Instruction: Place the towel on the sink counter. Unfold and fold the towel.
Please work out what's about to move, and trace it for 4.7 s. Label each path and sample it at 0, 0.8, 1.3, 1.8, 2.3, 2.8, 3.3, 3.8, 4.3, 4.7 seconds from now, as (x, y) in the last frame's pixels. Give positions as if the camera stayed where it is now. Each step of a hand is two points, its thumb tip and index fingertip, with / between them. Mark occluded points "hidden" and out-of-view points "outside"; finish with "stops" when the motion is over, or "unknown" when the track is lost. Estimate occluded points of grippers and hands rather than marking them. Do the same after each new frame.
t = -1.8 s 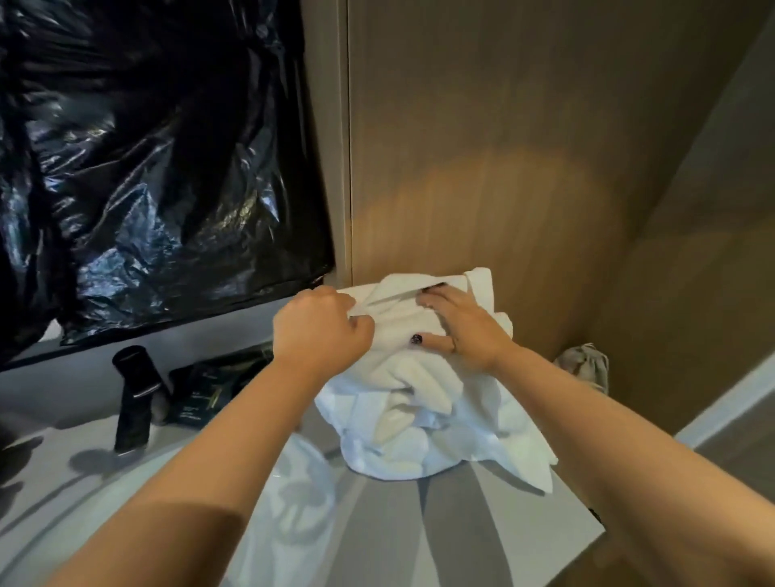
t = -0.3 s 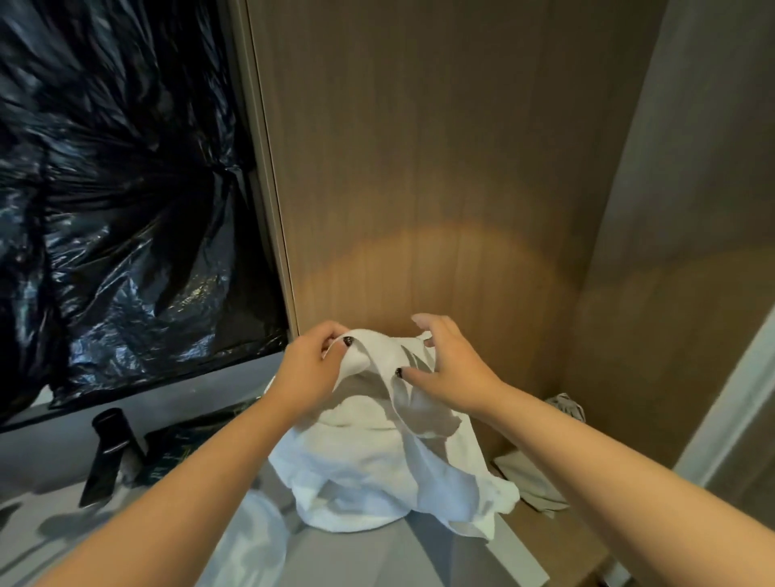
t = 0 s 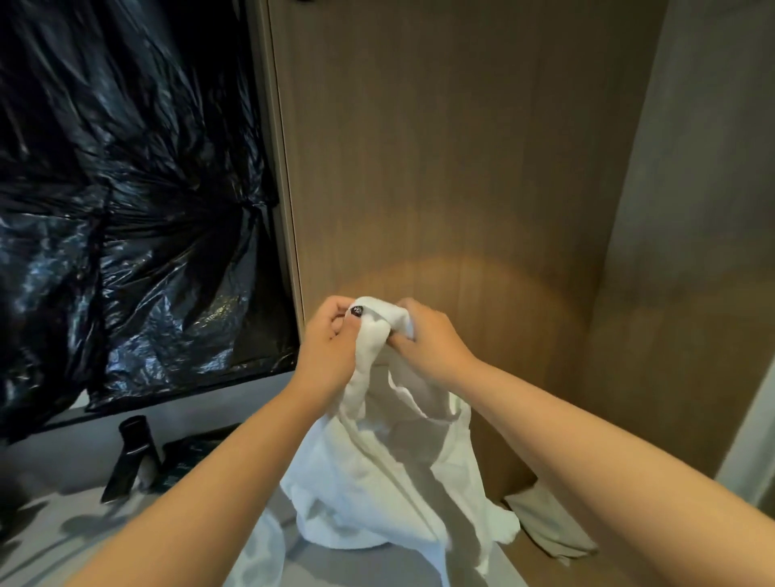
white towel: (400, 436) (425, 401) outside outside outside hidden hidden outside hidden hidden
left hand: (354, 311)/(364, 314) (327, 353)/(321, 379) outside outside unknown
right hand: (383, 332)/(389, 326) (423, 156)/(441, 140) (736, 349)/(766, 368) outside (772, 559)/(657, 534) outside outside outside outside outside

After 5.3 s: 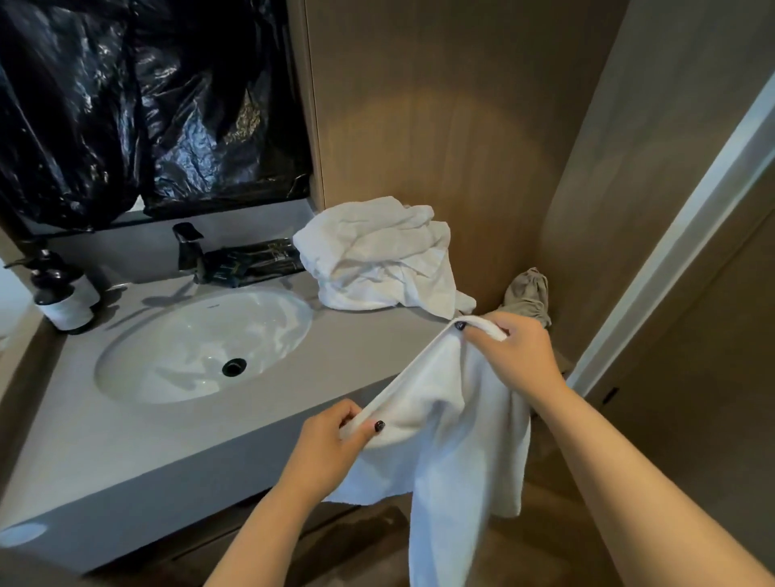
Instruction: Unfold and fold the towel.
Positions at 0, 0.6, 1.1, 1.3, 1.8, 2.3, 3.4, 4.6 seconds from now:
white towel: (448, 436) (415, 425) (385, 459) (396, 455) (411, 436) (410, 443) (429, 467) (316, 238)
left hand: (375, 420)/(363, 434) (282, 364)/(304, 373) (377, 371)/(395, 356) (366, 365)/(370, 376) (331, 359)/(344, 366) (298, 356)/(310, 355) (370, 343)/(360, 339) (289, 144)/(284, 127)
right hand: (464, 325)/(477, 346) (475, 307)/(470, 319) (398, 357)/(404, 376) (422, 359)/(411, 363) (473, 385)/(464, 371) (493, 397)/(524, 386) (401, 390)/(399, 374) (313, 132)/(314, 133)

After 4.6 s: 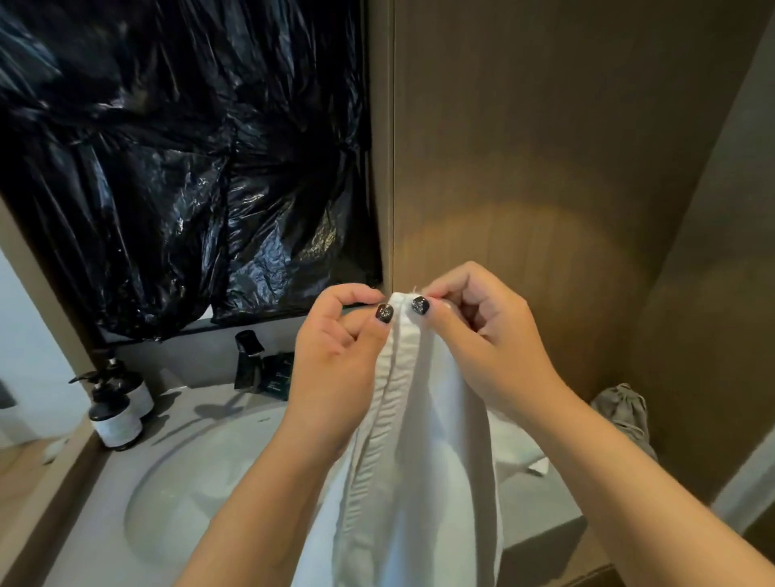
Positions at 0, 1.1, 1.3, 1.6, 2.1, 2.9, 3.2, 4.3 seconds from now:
white towel: (418, 454) (456, 322) (446, 333) (440, 340) (424, 328) (408, 289) (423, 297) (448, 316)
left hand: (386, 314)/(386, 303) (435, 260)/(422, 246) (427, 267)/(413, 253) (424, 299)/(413, 275) (407, 318)/(414, 320) (347, 302)/(308, 311) (328, 310)/(308, 313) (319, 296)/(311, 293)
right hand: (419, 305)/(422, 309) (435, 242)/(428, 229) (429, 246)/(422, 246) (427, 244)/(421, 247) (421, 205)/(418, 205) (468, 119)/(467, 114) (513, 123)/(512, 114) (583, 195)/(574, 183)

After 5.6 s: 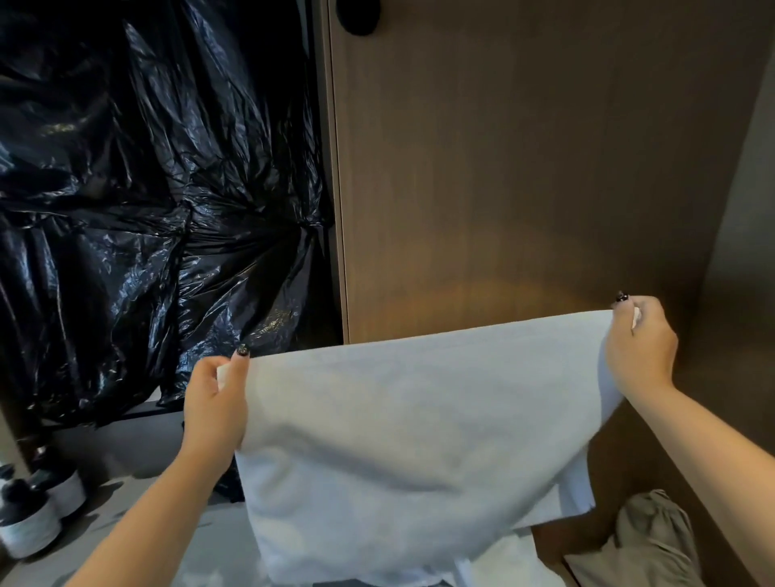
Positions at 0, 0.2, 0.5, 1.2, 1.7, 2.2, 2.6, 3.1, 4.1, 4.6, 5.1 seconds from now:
white towel: (424, 442) (429, 450) (435, 463) outside outside outside outside outside outside outside outside
left hand: (238, 353)/(240, 370) (232, 358)/(230, 380) (230, 366)/(209, 391) (20, 560)/outside outside (183, 555)/(176, 580) outside outside outside outside outside
right hand: (626, 302)/(619, 302) (628, 308)/(620, 310) (645, 301)/(632, 304) (707, 411)/(676, 406) outside (517, 465)/(515, 461) (495, 491)/(496, 492) (556, 562)/(548, 567) (531, 507)/(523, 503) outside outside

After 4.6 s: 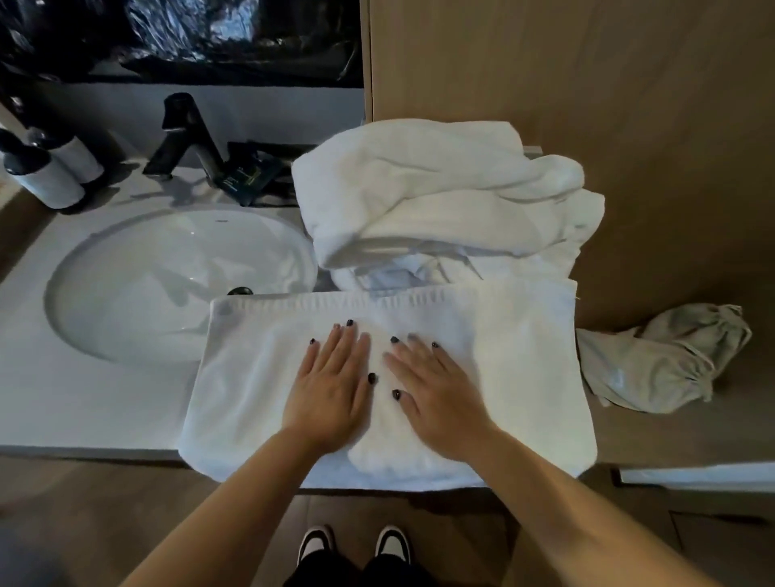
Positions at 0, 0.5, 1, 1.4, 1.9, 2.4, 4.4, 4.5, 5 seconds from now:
white towel: (387, 381) (388, 382) (395, 398) (371, 405) (344, 444) (342, 467) (364, 475) stops
left hand: (370, 373)/(362, 329) (322, 388)/(313, 342) (229, 482)/(171, 477) (244, 483)/(229, 470) (223, 551)/(206, 569) (189, 539)/(198, 572) (135, 538)/(145, 508) (119, 523)/(136, 512) (126, 469)/(135, 472)
right hand: (401, 389)/(392, 350) (427, 388)/(430, 341) (348, 512)/(330, 497) (321, 558)/(289, 553) outside (273, 566)/(282, 545) outside outside (638, 553)/(632, 524)

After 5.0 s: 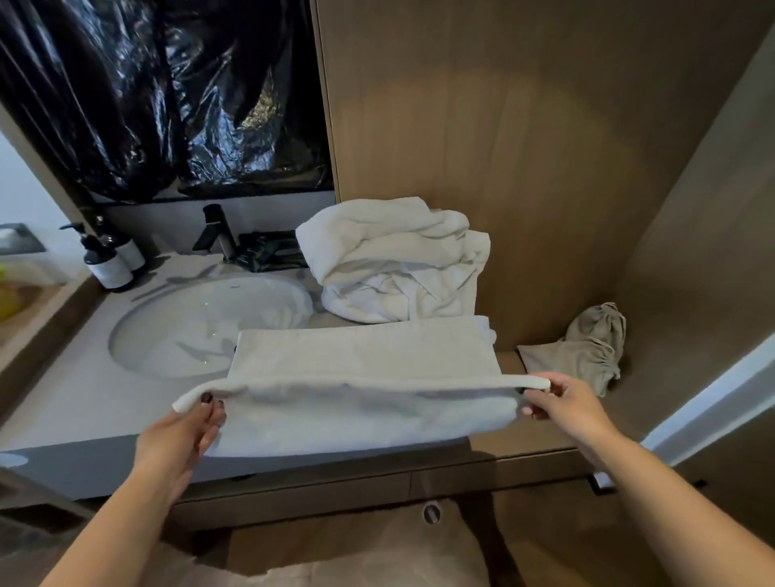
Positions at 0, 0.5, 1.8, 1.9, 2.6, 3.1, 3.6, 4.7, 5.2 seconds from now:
white towel: (363, 387) (365, 372) (368, 367) (368, 367) (369, 368) (371, 375) (363, 380) (363, 371) (357, 368)
left hand: (209, 404)/(214, 408) (216, 335)/(223, 348) (263, 323)/(270, 331) (258, 321)/(265, 333) (220, 335)/(225, 347) (215, 329)/(217, 339) (239, 345)/(235, 348) (305, 359)/(294, 335) (312, 385)/(301, 354)
right hand: (524, 397)/(518, 383) (506, 325)/(506, 344) (485, 319)/(479, 327) (482, 324)/(477, 327) (519, 341)/(518, 338) (512, 324)/(515, 335) (474, 319)/(475, 331) (410, 348)/(422, 321) (383, 392)/(394, 354)

